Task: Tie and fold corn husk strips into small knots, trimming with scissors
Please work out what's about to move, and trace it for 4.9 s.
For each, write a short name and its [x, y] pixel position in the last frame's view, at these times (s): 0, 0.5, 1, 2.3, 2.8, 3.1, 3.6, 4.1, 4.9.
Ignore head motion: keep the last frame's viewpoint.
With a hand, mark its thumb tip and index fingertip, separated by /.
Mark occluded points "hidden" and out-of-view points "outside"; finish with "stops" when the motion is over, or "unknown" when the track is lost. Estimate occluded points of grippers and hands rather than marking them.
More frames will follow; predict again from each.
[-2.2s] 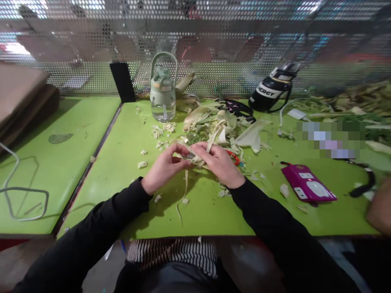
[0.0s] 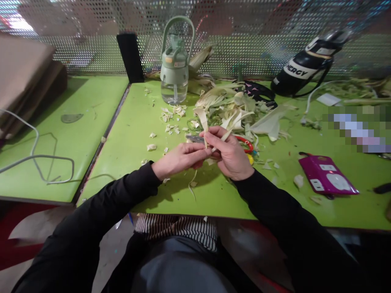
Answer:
knotted corn husk strips: [208, 144] [200, 142] [199, 139] [199, 139] [192, 142] [192, 137] [202, 133] [199, 130] [194, 134]
left hand: [215, 149]/[205, 163] [200, 132]/[190, 146] [194, 137]/[199, 138] [195, 133]/[203, 144] [195, 130]/[201, 136] [189, 127]/[195, 131] [202, 132]/[211, 131] [199, 128]/[205, 122] [193, 133]/[197, 133]
right hand: [201, 132]/[204, 135] [205, 129]/[206, 135] [201, 138]/[204, 143] [201, 131]/[206, 137] [187, 156]/[198, 167] [191, 150]/[195, 164] [199, 146]/[201, 163] [198, 146]/[201, 164] [187, 151]/[193, 166]

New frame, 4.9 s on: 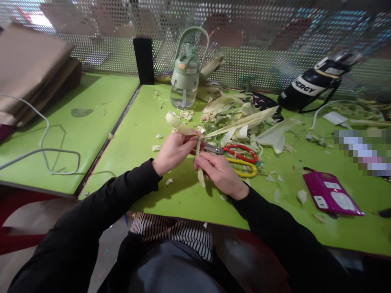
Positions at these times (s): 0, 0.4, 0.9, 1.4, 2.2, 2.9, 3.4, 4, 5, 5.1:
knotted corn husk strips: [200, 139] [207, 141] [206, 144] [212, 150] [204, 144] [202, 144] [207, 146] stops
left hand: [200, 138]/[204, 139] [203, 147]/[211, 144] [207, 145]/[206, 147] [213, 155]/[214, 159] [202, 143]/[205, 144] [205, 146]/[202, 147] [207, 141]/[204, 149] [208, 139]/[205, 142] [207, 155]/[209, 145] [206, 155]/[209, 144]
right hand: [192, 155]/[197, 171] [214, 137]/[213, 139] [219, 135]/[211, 144] [206, 142]/[207, 146] [207, 146]/[207, 148] [215, 147]/[221, 157] [210, 139]/[209, 146] [201, 150]/[198, 147] [204, 147]/[206, 148] [204, 148]/[206, 148]

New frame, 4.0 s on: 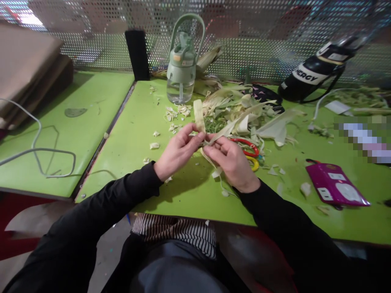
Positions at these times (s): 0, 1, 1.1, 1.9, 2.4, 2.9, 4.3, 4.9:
knotted corn husk strips: [206, 142] [207, 143] [206, 142] [204, 144] [208, 147] [208, 149] [205, 146] [198, 138]
left hand: [207, 134]/[204, 137] [207, 150]/[208, 140] [206, 150]/[208, 139] [209, 150]/[202, 141] [211, 152]/[205, 139] [208, 156]/[207, 140] [204, 144]/[206, 145] [196, 135]/[200, 138]
right hand: [200, 145]/[197, 142] [204, 142]/[206, 143] [203, 143]/[205, 143] [205, 142]/[209, 144] [208, 138]/[211, 142] [207, 139]/[211, 146] [210, 134]/[212, 140] [212, 132]/[211, 136]

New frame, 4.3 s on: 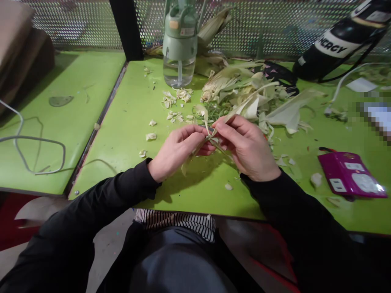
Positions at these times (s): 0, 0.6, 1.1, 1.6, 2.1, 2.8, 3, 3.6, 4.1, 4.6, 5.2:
knotted corn husk strips: [208, 136] [200, 127] [203, 130] [206, 132] [206, 129] [208, 136] [205, 129] [201, 129] [204, 134] [205, 138] [210, 146]
left hand: [206, 133]/[209, 135] [197, 124]/[202, 126] [201, 129]/[202, 126] [204, 134]/[204, 135] [202, 128]/[206, 129] [210, 136]/[211, 139] [203, 121]/[205, 132] [200, 121]/[198, 132] [205, 139]/[205, 143] [211, 141]/[207, 149] [211, 146]/[210, 151]
right hand: [214, 121]/[216, 129] [216, 119]/[215, 123] [201, 143]/[206, 152] [203, 145]/[217, 158] [218, 126]/[217, 133] [212, 127]/[217, 135] [206, 127]/[210, 133] [205, 132]/[206, 139] [204, 129]/[206, 131] [211, 124]/[208, 134] [207, 130]/[211, 135]

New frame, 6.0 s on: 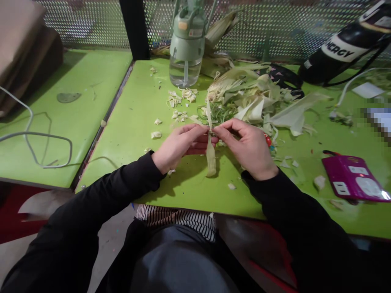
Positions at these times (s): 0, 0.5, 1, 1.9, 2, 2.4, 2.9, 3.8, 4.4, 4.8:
left hand: [210, 126]/[213, 135] [209, 127]/[210, 128] [208, 129]/[212, 122] [212, 131]/[210, 130] [210, 129]/[207, 128] [211, 137]/[211, 131] [212, 130]/[215, 133] [215, 136]/[212, 141] [208, 134]/[216, 139] [213, 136]/[217, 141]
right hand: [210, 127]/[212, 136] [208, 140]/[214, 150] [207, 142]/[215, 154] [221, 130]/[221, 141] [224, 125]/[220, 128] [216, 129]/[219, 141] [217, 131]/[217, 138] [215, 129]/[220, 137] [217, 125]/[221, 135] [220, 124]/[222, 124]

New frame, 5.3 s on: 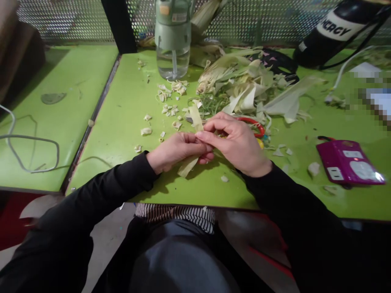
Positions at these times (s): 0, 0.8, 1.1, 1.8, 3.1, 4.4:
knotted corn husk strips: [199, 135] [203, 123] [192, 119] [203, 126] [200, 119] [199, 128]
left hand: [211, 148]/[211, 151] [203, 120]/[199, 129] [193, 113]/[194, 118] [202, 126]/[201, 124] [198, 122]/[194, 122] [196, 130]/[193, 133]
right hand: [197, 131]/[202, 139] [201, 128]/[202, 137] [200, 132]/[192, 126] [205, 120]/[208, 125] [217, 123]/[200, 119] [202, 130]/[206, 134]

